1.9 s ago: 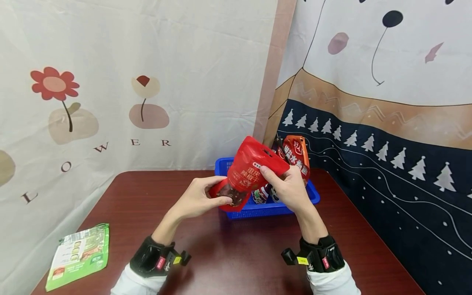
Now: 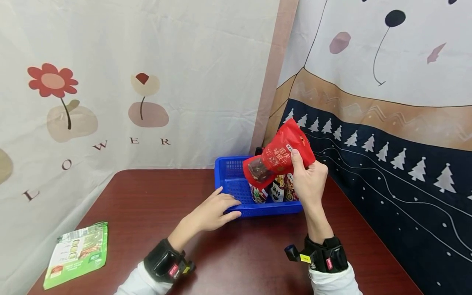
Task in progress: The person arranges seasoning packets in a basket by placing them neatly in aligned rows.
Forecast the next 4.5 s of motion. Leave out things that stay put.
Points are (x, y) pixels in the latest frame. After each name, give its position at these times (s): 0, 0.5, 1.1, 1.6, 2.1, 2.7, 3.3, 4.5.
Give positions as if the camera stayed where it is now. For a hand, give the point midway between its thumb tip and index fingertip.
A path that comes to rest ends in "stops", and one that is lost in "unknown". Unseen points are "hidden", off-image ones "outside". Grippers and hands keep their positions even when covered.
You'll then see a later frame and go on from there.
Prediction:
red seasoning pouch: (280, 155) (268, 161) (249, 161) (244, 165) stops
left hand: (241, 211) (241, 211) (241, 211) (241, 211) (241, 211) (241, 211) (241, 211) (207, 202)
right hand: (295, 150) (281, 155) (258, 154) (250, 156) (248, 156) (247, 152) (246, 144) (242, 190)

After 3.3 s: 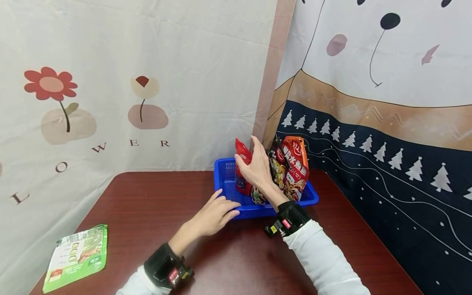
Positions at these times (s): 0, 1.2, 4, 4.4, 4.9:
green seasoning packet: (77, 256) (77, 256) (96, 262) (102, 257) (141, 235)
left hand: (240, 212) (206, 203) (110, 239) (115, 235) (143, 208)
right hand: (245, 146) (241, 191) (240, 214) stops

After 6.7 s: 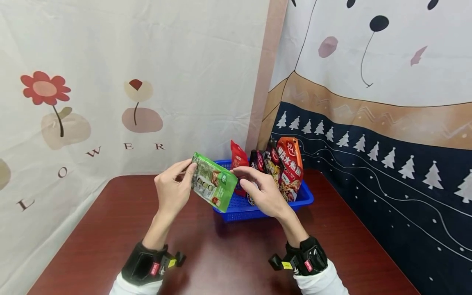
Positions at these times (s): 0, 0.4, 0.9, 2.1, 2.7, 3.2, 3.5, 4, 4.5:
green seasoning packet: (214, 182) (216, 178) (224, 175) (232, 199) (229, 174) (233, 177) (234, 177) (235, 177) (238, 174)
left hand: (194, 162) (195, 162) (201, 163) (226, 199) (217, 177) (221, 178) (221, 179) (224, 179) (233, 188)
right hand: (236, 179) (225, 185) (236, 178) (242, 194) (249, 168) (250, 175) (249, 174) (251, 171) (255, 168)

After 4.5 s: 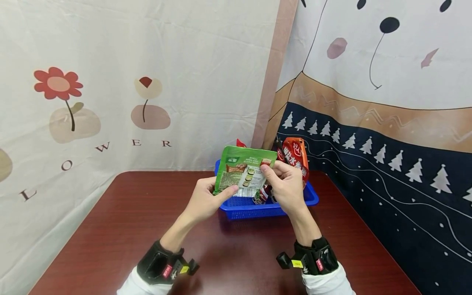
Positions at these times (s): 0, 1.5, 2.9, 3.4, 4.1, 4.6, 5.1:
green seasoning packet: (245, 172) (237, 166) (255, 161) (266, 160) (259, 163) (246, 176) (244, 187)
left hand: (239, 186) (220, 172) (244, 186) (244, 194) (239, 210) stops
right hand: (262, 167) (246, 168) (266, 162) (277, 158) (269, 161) (253, 171) (248, 182)

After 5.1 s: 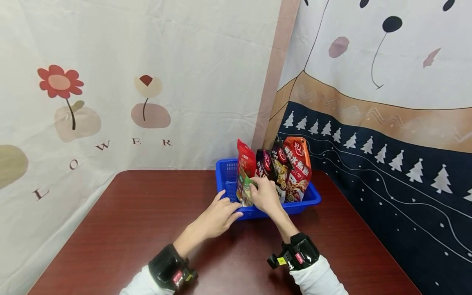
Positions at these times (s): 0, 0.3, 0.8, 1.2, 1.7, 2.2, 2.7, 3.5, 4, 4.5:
right hand: (250, 182) (250, 187) (249, 188) (246, 189) (250, 193) (256, 193) (248, 193) (253, 197) (251, 196) unknown

